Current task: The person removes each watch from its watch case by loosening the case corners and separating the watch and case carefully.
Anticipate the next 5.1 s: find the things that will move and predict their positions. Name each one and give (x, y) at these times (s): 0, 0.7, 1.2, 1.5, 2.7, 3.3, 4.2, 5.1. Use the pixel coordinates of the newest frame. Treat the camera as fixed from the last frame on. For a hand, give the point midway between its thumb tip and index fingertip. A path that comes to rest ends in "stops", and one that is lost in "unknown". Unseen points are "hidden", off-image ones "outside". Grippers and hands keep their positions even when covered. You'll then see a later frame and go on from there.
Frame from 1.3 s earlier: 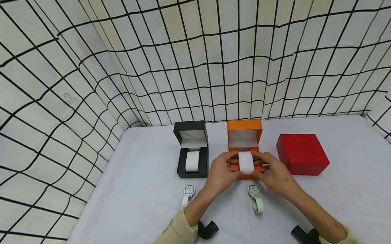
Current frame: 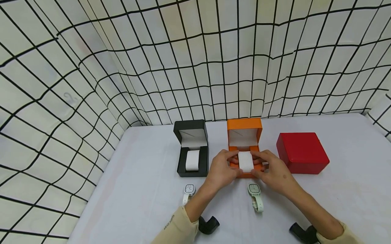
left hand: (232, 161) (232, 160) (232, 160) (232, 160) (243, 157) (250, 158) (261, 161) (268, 162)
right hand: (243, 162) (243, 161) (242, 162) (242, 163) (257, 160) (272, 154) (288, 150) (296, 151)

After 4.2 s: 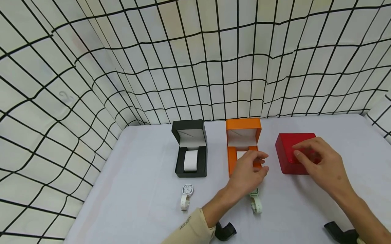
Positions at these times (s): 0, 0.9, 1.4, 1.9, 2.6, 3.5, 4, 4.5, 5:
red watch box: (294, 152) (294, 152) (294, 152) (301, 153) stops
left hand: (260, 162) (267, 163) (274, 164) (275, 164) (278, 162) (280, 160) stops
right hand: (287, 151) (295, 152) (294, 152) (294, 152) (297, 155) (298, 154) stops

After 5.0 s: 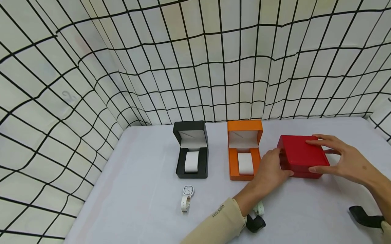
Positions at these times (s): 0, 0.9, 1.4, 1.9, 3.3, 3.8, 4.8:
right hand: (299, 154) (301, 147) (301, 142) (301, 137) (301, 134) (305, 130) (303, 130)

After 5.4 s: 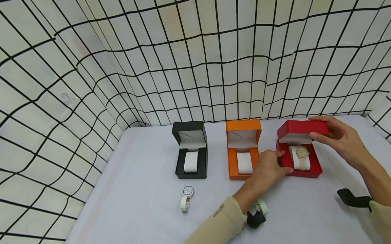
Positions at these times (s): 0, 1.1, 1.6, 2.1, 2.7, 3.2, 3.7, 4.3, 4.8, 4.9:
right hand: (303, 127) (305, 119) (305, 120) (306, 138) (292, 150) (290, 154) (289, 156) stops

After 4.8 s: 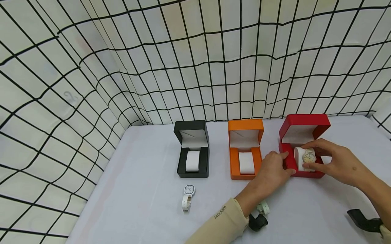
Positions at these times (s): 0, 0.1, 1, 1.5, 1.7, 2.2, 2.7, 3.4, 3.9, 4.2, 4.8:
left hand: (284, 162) (284, 162) (284, 162) (284, 162) (284, 162) (284, 162) (283, 162) (283, 161) (283, 161) (282, 158) (285, 148)
right hand: (294, 157) (294, 157) (295, 156) (295, 155) (295, 155) (296, 154) (297, 154) (297, 152) stops

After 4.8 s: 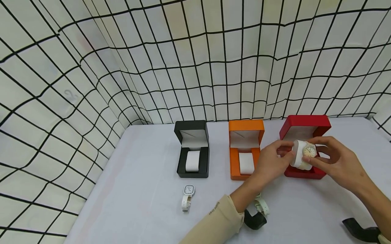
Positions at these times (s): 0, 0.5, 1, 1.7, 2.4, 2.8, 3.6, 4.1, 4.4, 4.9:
cream wristwatch: (309, 153) (303, 151) (303, 151) (303, 152) (304, 155) (303, 156) stops
white watch cushion: (299, 155) (295, 153) (294, 153) (293, 154) (293, 155) (292, 155) stops
right hand: (298, 150) (296, 152) (292, 152) (291, 155) (290, 158) stops

